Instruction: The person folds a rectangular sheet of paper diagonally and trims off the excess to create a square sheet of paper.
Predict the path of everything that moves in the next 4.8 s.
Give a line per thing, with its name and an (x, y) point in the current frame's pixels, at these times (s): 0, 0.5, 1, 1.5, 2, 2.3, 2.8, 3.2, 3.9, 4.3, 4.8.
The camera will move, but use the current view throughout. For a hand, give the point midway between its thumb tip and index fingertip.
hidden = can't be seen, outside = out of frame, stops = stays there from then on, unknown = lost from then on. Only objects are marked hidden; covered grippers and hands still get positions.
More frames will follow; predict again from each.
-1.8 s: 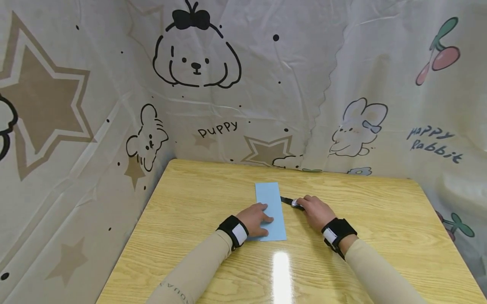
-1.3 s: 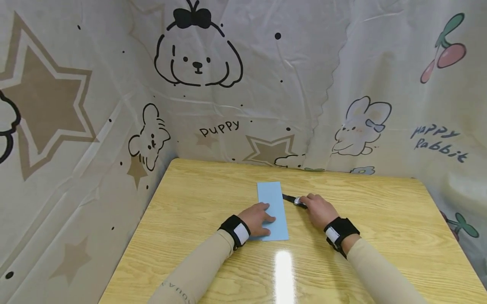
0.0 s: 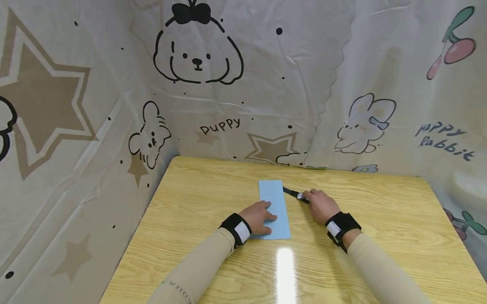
black and white utility knife: (301, 197) (302, 196) (295, 191) (300, 194) (299, 193) (294, 191) (300, 194) (325, 200) (351, 210) (355, 217) (355, 217)
right hand: (299, 198) (299, 197) (292, 194) (298, 196) (297, 195) (292, 192) (299, 195) (322, 203) (342, 214) (314, 203) (263, 213)

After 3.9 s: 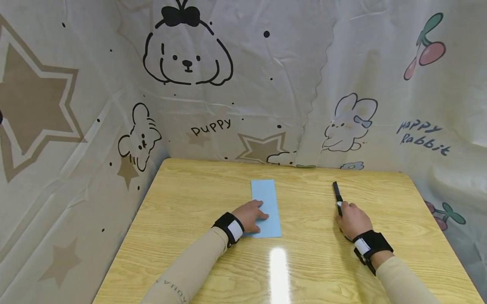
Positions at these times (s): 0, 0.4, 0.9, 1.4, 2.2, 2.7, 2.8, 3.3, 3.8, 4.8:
narrow light blue paper strip: (266, 207) (266, 207) (266, 207) (278, 203) (315, 203) (320, 201) stops
right hand: (332, 210) (304, 201) (255, 212) (257, 214) (291, 210) (295, 210) (295, 210) (295, 209) (273, 196) (274, 193)

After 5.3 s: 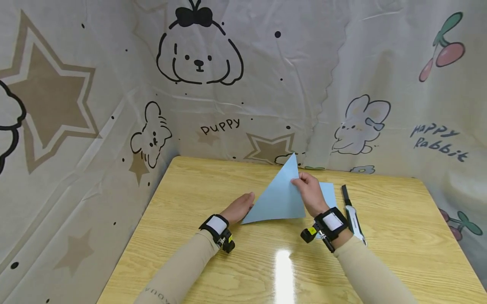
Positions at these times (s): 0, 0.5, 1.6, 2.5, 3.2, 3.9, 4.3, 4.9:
large light blue paper sheet: (280, 198) (279, 200) (278, 200) (278, 210) (278, 208) stops
left hand: (249, 192) (252, 195) (250, 194) (252, 201) (254, 199) (278, 219) (277, 220) (266, 234)
right hand: (288, 181) (288, 181) (294, 187) (294, 196) (281, 200) (280, 203) stops

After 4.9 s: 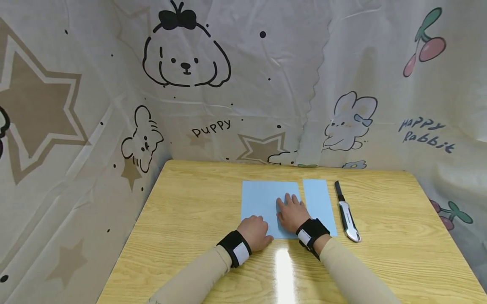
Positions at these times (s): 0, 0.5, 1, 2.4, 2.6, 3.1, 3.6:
left hand: (261, 234) (261, 241) (261, 244) (269, 223) (269, 223) (269, 227) (269, 227)
right hand: (271, 204) (272, 203) (273, 201) (280, 188) stops

